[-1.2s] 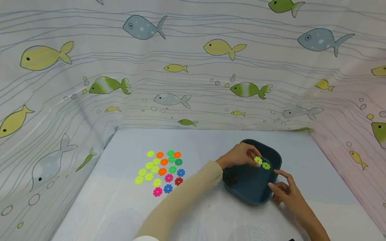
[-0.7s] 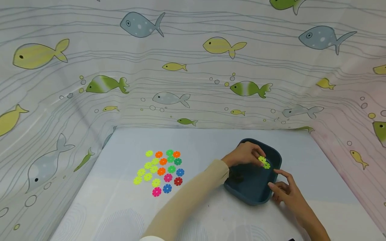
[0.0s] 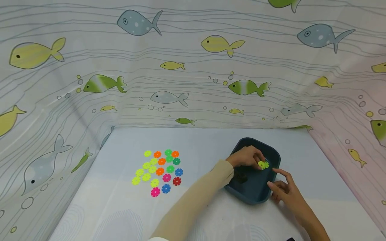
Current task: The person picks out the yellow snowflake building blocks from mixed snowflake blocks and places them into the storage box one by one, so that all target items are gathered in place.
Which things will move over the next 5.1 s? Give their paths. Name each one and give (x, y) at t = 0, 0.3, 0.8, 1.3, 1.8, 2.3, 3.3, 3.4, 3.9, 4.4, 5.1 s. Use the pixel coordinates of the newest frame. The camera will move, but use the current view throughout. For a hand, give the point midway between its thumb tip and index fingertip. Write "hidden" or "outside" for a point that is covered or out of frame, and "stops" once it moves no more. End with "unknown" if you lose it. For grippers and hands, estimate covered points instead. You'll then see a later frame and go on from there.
left hand: (260, 167) (260, 171) (262, 172) (262, 172) (260, 166) (258, 167) (224, 163) (220, 164) (202, 168) (187, 169) (165, 168)

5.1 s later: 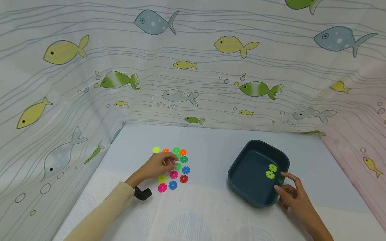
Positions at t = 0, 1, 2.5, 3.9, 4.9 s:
yellow snowflake block: (155, 162) (155, 162) (156, 158) (168, 155) (180, 155)
left hand: (173, 165) (152, 161) (153, 159) (165, 156) (177, 157)

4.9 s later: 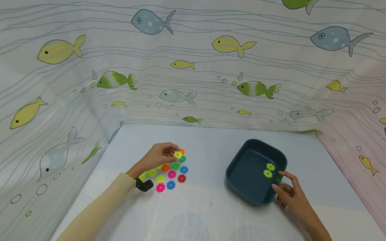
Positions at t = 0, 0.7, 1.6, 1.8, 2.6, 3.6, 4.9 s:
yellow snowflake block: (178, 155) (186, 156) (198, 155) (200, 155) (215, 157) (237, 162) (256, 164)
left hand: (175, 157) (184, 159) (196, 158) (198, 158) (213, 159) (236, 164) (256, 167)

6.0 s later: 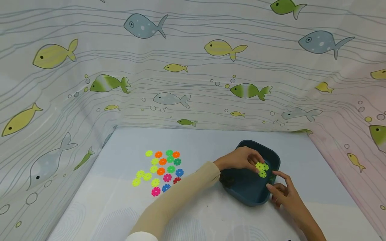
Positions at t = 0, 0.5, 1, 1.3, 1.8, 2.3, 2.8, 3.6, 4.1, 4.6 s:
yellow snowflake block: (260, 167) (261, 170) (259, 176) (257, 178) stops
left hand: (259, 169) (260, 173) (258, 178) (257, 181) (257, 181) (258, 181) (257, 174) (233, 159) (209, 156) (192, 159)

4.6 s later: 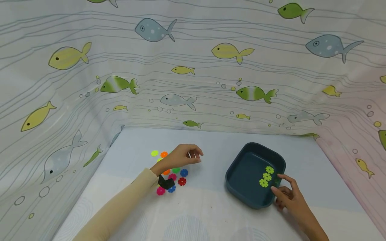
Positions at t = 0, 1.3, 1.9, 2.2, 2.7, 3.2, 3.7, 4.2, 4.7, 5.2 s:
yellow snowflake block: (147, 173) (147, 173) (147, 173) (147, 173) (146, 172) (145, 172) (146, 170) (147, 167) (151, 164) (157, 162)
left hand: (198, 159) (167, 163) (151, 170) (145, 172) (142, 174) (142, 174) (145, 173) (146, 170) (149, 166) (155, 164)

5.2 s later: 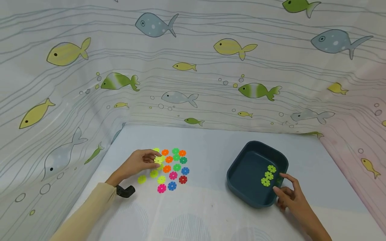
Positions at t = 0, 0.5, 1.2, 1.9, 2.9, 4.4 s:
yellow snowflake block: (158, 160) (163, 159) (169, 157) (180, 156) (195, 157) (219, 160)
left hand: (156, 162) (160, 161) (167, 159) (177, 159) (192, 159) (217, 163)

